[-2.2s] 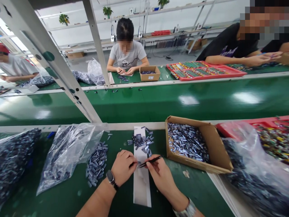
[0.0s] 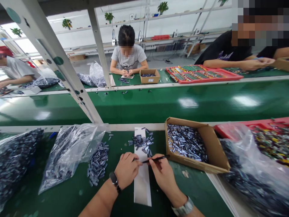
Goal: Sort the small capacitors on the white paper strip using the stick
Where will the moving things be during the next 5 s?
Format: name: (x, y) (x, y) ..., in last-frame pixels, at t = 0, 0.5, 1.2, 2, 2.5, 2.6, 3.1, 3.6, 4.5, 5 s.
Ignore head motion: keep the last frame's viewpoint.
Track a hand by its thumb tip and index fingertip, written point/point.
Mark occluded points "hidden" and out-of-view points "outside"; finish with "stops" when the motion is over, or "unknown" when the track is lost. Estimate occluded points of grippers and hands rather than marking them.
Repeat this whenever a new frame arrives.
black tweezers (stick): (154, 160) (152, 160) (150, 161) (150, 161) (150, 161) (150, 161) (150, 161) (151, 159) (152, 161) (199, 168)
left hand: (134, 164)/(140, 163) (131, 157)/(134, 156) (133, 161)/(137, 162) (131, 161)/(139, 163) (132, 164)/(137, 165) (132, 165)/(137, 166) (133, 165)/(138, 167) (133, 165)/(137, 168) (131, 165)/(136, 166) (129, 160)/(133, 162)

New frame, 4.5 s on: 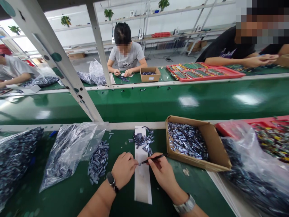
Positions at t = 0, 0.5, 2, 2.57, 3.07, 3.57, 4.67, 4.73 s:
black tweezers (stick): (152, 159) (200, 166) (153, 158) (153, 159) (154, 160) (205, 173) (151, 161) (151, 161)
small dark blue capacitor: hidden (135, 159) (139, 164) (139, 164) (139, 164) hidden hidden hidden
small dark blue capacitor: hidden hidden hidden hidden hidden (138, 152) (139, 163) (138, 163)
left hand: (132, 163)/(136, 165) (129, 158)/(134, 160) (133, 164)/(136, 166) (134, 164)/(137, 167) (134, 163)/(137, 165) (134, 157)/(138, 159) (132, 164)/(138, 165) (132, 164)/(138, 163)
right hand: (145, 156)/(150, 158) (154, 159)/(162, 153) (149, 156)/(151, 159) (147, 157)/(149, 159) (151, 159)/(151, 160) (180, 161)/(188, 165) (146, 160)/(147, 162) (146, 159)/(148, 162)

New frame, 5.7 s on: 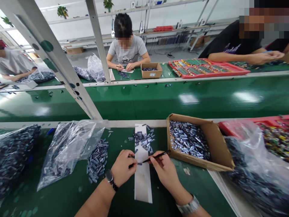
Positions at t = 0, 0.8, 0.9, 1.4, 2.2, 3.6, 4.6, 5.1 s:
black tweezers (stick): (155, 157) (153, 158) (153, 159) (154, 159) (152, 162) (155, 158) (220, 174) (151, 162)
left hand: (133, 163)/(138, 165) (134, 163)/(138, 166) (134, 164)/(138, 166) (135, 164)/(140, 165) (135, 162)/(138, 160) (134, 162)/(138, 164) (133, 156)/(139, 148) (132, 159)/(138, 158)
right hand: (151, 155)/(152, 157) (148, 155)/(150, 158) (148, 156)/(150, 158) (150, 157)/(151, 159) (146, 160)/(149, 161) (150, 155)/(152, 158) (191, 159)/(195, 162) (145, 160)/(148, 162)

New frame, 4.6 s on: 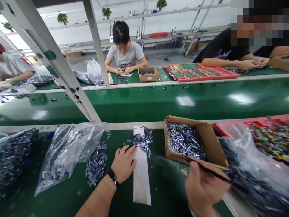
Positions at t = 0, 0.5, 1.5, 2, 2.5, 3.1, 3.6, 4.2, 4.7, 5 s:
black tweezers (stick): (213, 173) (149, 164) (149, 163) (153, 160) stops
small dark blue capacitor: hidden (136, 160) (138, 163) stops
left hand: (131, 158)/(137, 150) (131, 161)/(136, 160) (133, 162)/(137, 163) (132, 163)/(136, 165) (132, 164)/(137, 166) (132, 164)/(137, 166) (132, 164)/(137, 166) (131, 165)/(138, 167) (131, 164)/(138, 165) (131, 164)/(140, 164)
right hand: (187, 159)/(190, 162) (143, 161)/(146, 163) (143, 160)/(147, 163) (149, 157)/(151, 160) (146, 155)/(150, 159) (146, 156)/(150, 159) (149, 158)/(150, 159) (148, 158)/(150, 159) (148, 156)/(150, 159) (148, 155)/(152, 158)

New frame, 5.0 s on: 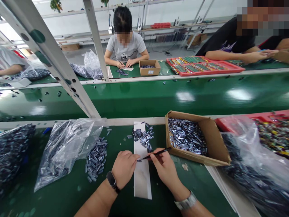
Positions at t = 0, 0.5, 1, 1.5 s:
left hand: (132, 160)/(140, 159) (133, 160)/(140, 159) (132, 161)/(140, 163) (133, 162)/(137, 165)

